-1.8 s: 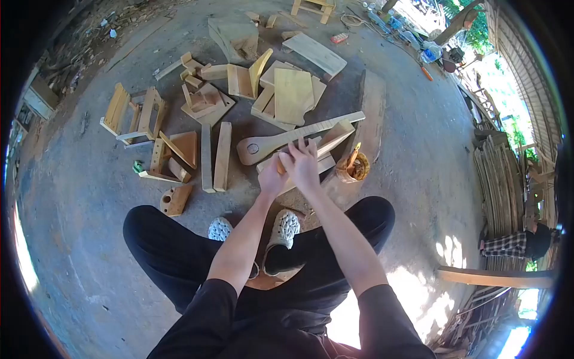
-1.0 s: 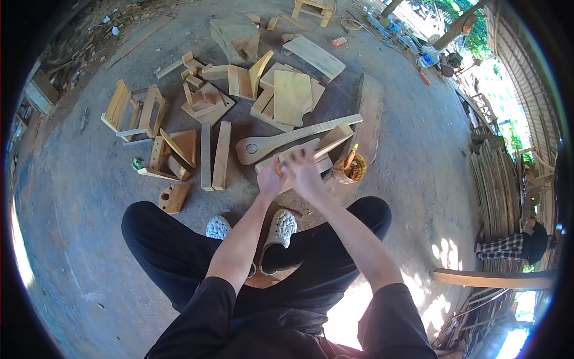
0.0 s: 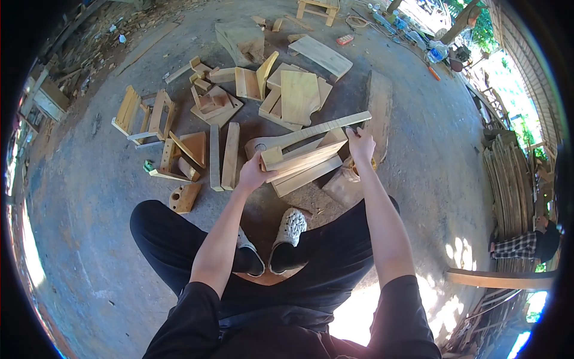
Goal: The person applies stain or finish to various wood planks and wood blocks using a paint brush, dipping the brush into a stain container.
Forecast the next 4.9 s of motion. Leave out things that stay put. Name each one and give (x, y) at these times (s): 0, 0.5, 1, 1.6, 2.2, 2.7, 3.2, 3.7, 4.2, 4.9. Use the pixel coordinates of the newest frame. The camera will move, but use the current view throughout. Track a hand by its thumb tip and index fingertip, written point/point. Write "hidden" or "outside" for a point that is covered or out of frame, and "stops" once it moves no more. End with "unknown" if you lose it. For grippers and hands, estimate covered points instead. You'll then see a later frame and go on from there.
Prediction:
small piece of sandpaper: (352, 131) hidden hidden (320, 150) (326, 144) (316, 145) (321, 144) (324, 142) (336, 138) (367, 126)
right hand: (348, 130)/(353, 133) (301, 158)/(308, 149) (299, 166)/(306, 155) (316, 148)/(323, 142) (327, 146)/(336, 150) (317, 160)/(318, 146) (320, 161)/(321, 145) (324, 158)/(332, 141) (335, 156)/(344, 139) (371, 138)/(371, 125)

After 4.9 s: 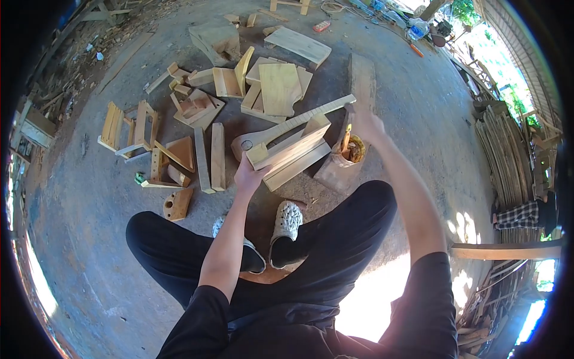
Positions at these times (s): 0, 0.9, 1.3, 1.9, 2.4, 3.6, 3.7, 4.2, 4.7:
slatted wooden panel with blocks: (290, 147) (302, 161) stops
small piece of sandpaper: (350, 109) (325, 138) (321, 142) (329, 142) (327, 152) (337, 146) (322, 157) (331, 145) (330, 151)
left hand: (271, 167)/(255, 151) (303, 165)/(301, 160) (302, 164)/(300, 160) (302, 164)/(298, 162) stops
right hand: (355, 121)/(354, 108) (325, 143)/(326, 133) (317, 142)/(320, 138) (320, 143)/(322, 141) (324, 146)/(328, 143) (329, 141)/(332, 139) (317, 157)/(320, 155) (320, 139)/(327, 139) (319, 147)/(325, 145)

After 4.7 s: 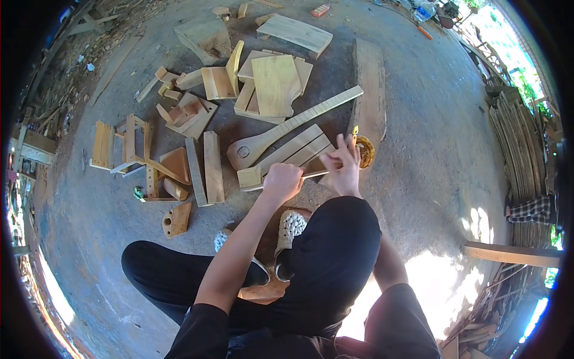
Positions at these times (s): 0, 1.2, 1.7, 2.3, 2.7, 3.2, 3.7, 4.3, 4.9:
small piece of sandpaper: (333, 162) (327, 165) (323, 167) (329, 165) (338, 155) (344, 153) (323, 159) (342, 157) hidden
right hand: (320, 159)/(327, 156) (320, 159)/(327, 155) (316, 163)/(321, 158) (320, 164)/(326, 161) (326, 151)/(331, 150) (326, 152)/(332, 151) (313, 159)/(320, 155) (333, 152)/(339, 149) (336, 219)/(342, 216)

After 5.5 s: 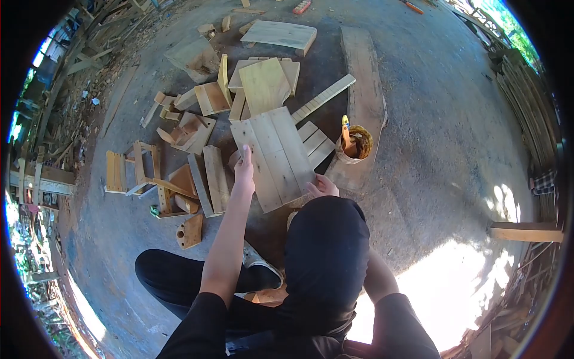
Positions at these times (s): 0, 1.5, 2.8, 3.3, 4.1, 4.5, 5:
slatted wooden panel with blocks: (273, 159) (287, 162) (276, 166) (277, 164) stops
yellow-handled paint brush: (345, 127) (345, 127) (345, 127) (345, 127) (357, 131) (367, 134) (369, 135)
left hand: (246, 144)/(253, 149) (301, 183)/(315, 187) (252, 176)/(236, 176) (256, 175)/(237, 177) (281, 187)/(271, 165) unknown
right hand: (307, 184)/(314, 175) (311, 170)/(317, 165) (281, 187)/(279, 189) (309, 160)/(323, 154) (351, 126)/(361, 123) (370, 128)/(373, 128) (373, 123)/(376, 124)

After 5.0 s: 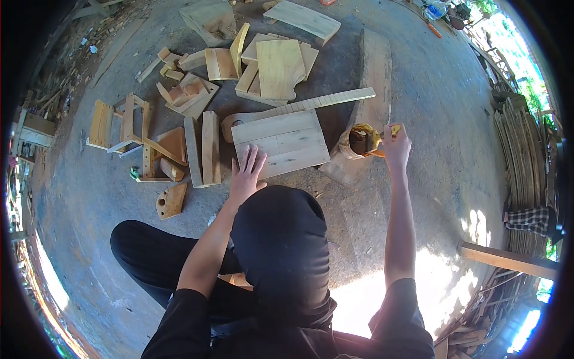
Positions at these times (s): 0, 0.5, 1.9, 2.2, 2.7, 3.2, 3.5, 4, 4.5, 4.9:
yellow-handled paint brush: (381, 136) (381, 133) (407, 174) (389, 166) (382, 166) (382, 165) (388, 161) (384, 160) (389, 163) (383, 164)
right hand: (388, 126)/(389, 128) (385, 124)/(386, 127) (411, 171)/(412, 168) (391, 161)/(390, 158) (387, 160)/(381, 161) (388, 156)/(383, 157) (393, 154)/(390, 154) (392, 151)/(388, 151) (391, 159)/(391, 158) (385, 156)/(384, 154)

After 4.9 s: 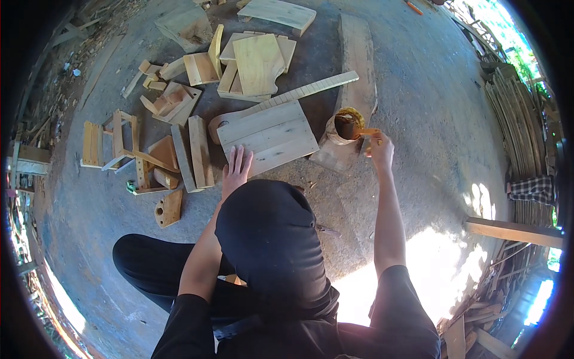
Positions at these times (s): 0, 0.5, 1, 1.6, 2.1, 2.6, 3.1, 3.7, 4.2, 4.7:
yellow-handled paint brush: (373, 146) (370, 165) (313, 153) (310, 141) (317, 142) (325, 136) (328, 132) (331, 144) (310, 94) (310, 95)
left hand: (258, 178)/(251, 151) (257, 178)/(250, 152) (250, 161)/(230, 140) stops
right hand: (374, 138)/(373, 136) (380, 155)/(376, 157) (319, 146)/(320, 148) (312, 135)/(314, 133) (319, 137)/(321, 134) (326, 131)/(328, 129) (327, 128)/(331, 125) (331, 135)/(334, 134) (312, 83)/(316, 84) (308, 85)/(312, 85)

